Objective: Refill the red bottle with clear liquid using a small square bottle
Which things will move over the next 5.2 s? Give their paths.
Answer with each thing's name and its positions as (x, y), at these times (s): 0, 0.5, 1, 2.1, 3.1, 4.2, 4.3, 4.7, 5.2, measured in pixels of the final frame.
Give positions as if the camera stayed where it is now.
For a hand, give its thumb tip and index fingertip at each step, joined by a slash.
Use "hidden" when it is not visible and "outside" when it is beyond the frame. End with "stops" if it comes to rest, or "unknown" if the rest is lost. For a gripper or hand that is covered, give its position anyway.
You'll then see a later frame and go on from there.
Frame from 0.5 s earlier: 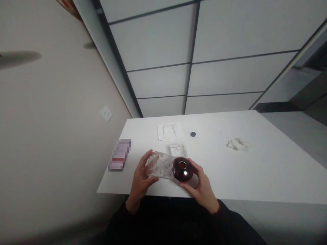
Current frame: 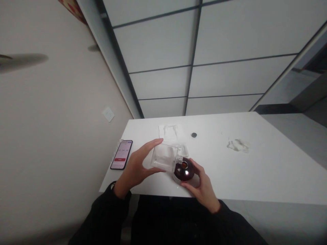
red bottle: (184, 169) (186, 171) (187, 172) hidden (204, 163) (213, 144) stops
small clear square bottle: (165, 158) (176, 162) (185, 164) hidden (154, 148) (156, 143) stops
left hand: (166, 170)/(162, 142) (168, 167)/(179, 145) (172, 157)/(190, 149) (191, 160)/(187, 170) (156, 155)/(152, 142) (181, 162)/(184, 138) (180, 159)/(184, 137) (178, 154)/(182, 133) (180, 156)/(184, 136)
right hand: (180, 181)/(188, 159) (180, 182)/(187, 158) (179, 182)/(187, 159) (180, 180)/(185, 161) (200, 172)/(217, 152) (209, 150)/(226, 136) (212, 150)/(228, 136) (219, 149)/(230, 137) (221, 152)/(231, 143)

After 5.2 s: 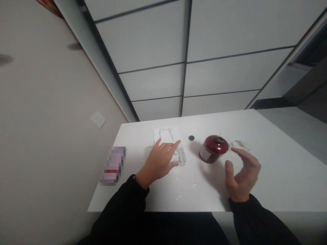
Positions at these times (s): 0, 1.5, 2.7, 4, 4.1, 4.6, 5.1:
small clear square bottle: (179, 156) (179, 156) (179, 156) (180, 155) (181, 153) (183, 147) (182, 146)
white tissue sheet: (167, 135) (168, 139) (170, 121) (163, 182) (165, 182) (178, 178) (183, 175)
white pump head with tube: (171, 132) (178, 131) (184, 130) stops
left hand: (178, 164)/(181, 143) (161, 133)/(161, 134) (164, 130)/(162, 128) (178, 203)/(178, 180) (181, 201)/(181, 179) (198, 188)/(195, 169) (212, 190)/(208, 176)
right hand: (223, 161)/(234, 151) (177, 126)/(174, 128) (197, 126)/(190, 124) (179, 162)/(182, 145) (179, 160)/(183, 143) (178, 156)/(184, 137) (177, 156)/(184, 136)

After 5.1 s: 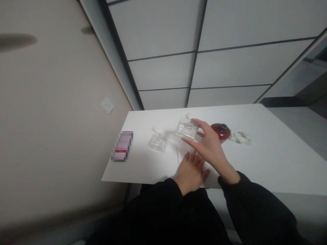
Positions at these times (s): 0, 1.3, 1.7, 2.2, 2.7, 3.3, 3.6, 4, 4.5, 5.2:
small clear square bottle: (187, 129) (186, 132) (187, 128) (187, 128) (183, 135) (185, 150) stops
white tissue sheet: (184, 158) (169, 168) (181, 161) (184, 164) (168, 176) (163, 172) (164, 177) (166, 188) (176, 206) (176, 122)
left hand: (210, 171)/(208, 159) (183, 181)/(183, 163) (202, 169)/(201, 156) (200, 171)/(200, 157) (173, 186)/(177, 169) (152, 165)/(152, 163) (154, 171)/(152, 173) (158, 193)/(156, 194) (156, 201)/(160, 207) (165, 117)/(164, 119)
right hand: (182, 136)/(189, 120) (182, 139)/(188, 124) (183, 136)/(190, 121) (182, 137)/(189, 121) (181, 141)/(185, 126) (184, 158)/(187, 139) (190, 160)/(189, 147) (174, 185)/(170, 178) (196, 196)/(194, 199) (190, 112)/(188, 113)

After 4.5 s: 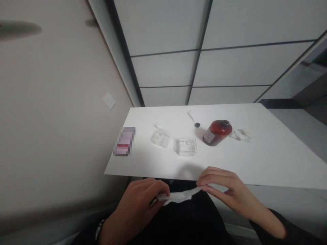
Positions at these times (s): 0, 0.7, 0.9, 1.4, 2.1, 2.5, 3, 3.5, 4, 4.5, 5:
red bottle: (217, 133) (217, 133) (217, 133) (217, 133) (217, 133) (217, 133) (217, 133) (220, 122) (229, 137) (220, 148) (215, 150)
small clear square bottle: (160, 137) (160, 137) (160, 137) (160, 137) (162, 139) (168, 142) (167, 142) (168, 143) (170, 156) (172, 159) (172, 159)
white tissue sheet: (179, 196) (179, 118) (179, 115) (172, 117) (173, 121) stops
left hand: (160, 192)/(165, 196) (170, 112)/(168, 113) (168, 111)/(167, 114) (164, 111)/(163, 107) (163, 146)/(170, 130) (168, 150)/(173, 128) (170, 151)/(166, 129) (169, 153)/(165, 134) (172, 166)/(165, 145) (174, 170)/(168, 150) (174, 170)/(168, 149)
right hand: (200, 186)/(198, 189) (195, 107)/(191, 109) (192, 106)/(189, 108) (185, 105)/(184, 98) (205, 150)/(208, 141) (186, 151)/(191, 131) (184, 148)/(188, 130) (212, 139)/(228, 128) (215, 150)/(227, 135) (209, 165)/(219, 145) (207, 165)/(216, 147)

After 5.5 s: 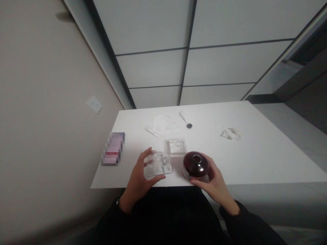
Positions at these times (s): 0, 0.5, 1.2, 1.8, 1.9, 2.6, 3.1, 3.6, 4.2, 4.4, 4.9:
red bottle: (196, 167) (182, 167) (184, 168) (189, 174) (190, 175) (194, 177) (183, 167) (190, 168) (205, 150) (207, 149) (190, 145)
small clear square bottle: (158, 165) (163, 161) (184, 161) hidden hidden hidden (176, 160) (149, 147) (148, 144) stops
small clear square bottle: (177, 147) (177, 147) (177, 147) (177, 147) (177, 147) (177, 147) (177, 147) (177, 147) (177, 147) (180, 146) (166, 135)
left hand: (162, 172)/(152, 148) (162, 162)/(171, 143) (170, 160)/(190, 153) (187, 163)/(200, 168) (189, 164)/(201, 172) (190, 167)/(188, 178) (167, 162)/(185, 148) (151, 155)/(148, 139) (179, 159)/(178, 136) (179, 155)/(179, 139) (170, 145)/(165, 123)
right hand: (189, 177)/(195, 155) (173, 179)/(180, 155) (173, 179)/(179, 153) (173, 179)/(180, 154) (173, 179)/(180, 154) (173, 178)/(179, 155) (173, 179)/(179, 154) (182, 177)/(190, 156) (198, 154)/(209, 142) (199, 153)/(210, 141) (184, 154)/(192, 137)

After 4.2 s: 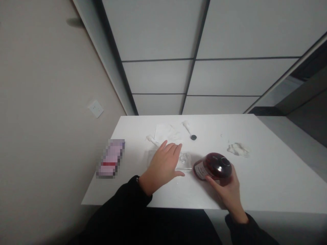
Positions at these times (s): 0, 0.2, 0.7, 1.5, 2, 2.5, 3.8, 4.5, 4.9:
red bottle: (214, 168) (215, 167) (196, 162) (189, 164) stops
small clear square bottle: (184, 161) (184, 160) (172, 149) (171, 156) (172, 154) (173, 153) (175, 151) (177, 151) (179, 151)
left hand: (184, 176)/(183, 149) (184, 171)/(184, 152) (176, 162)/(171, 137) (172, 166)/(180, 141) (174, 166)/(176, 139) (176, 165)/(181, 140) (175, 163)/(184, 140) (175, 162)/(186, 140) (175, 162)/(187, 141)
right hand: (205, 172)/(216, 159) (207, 171)/(218, 158) (189, 172)/(198, 152) (184, 177)/(189, 153) stops

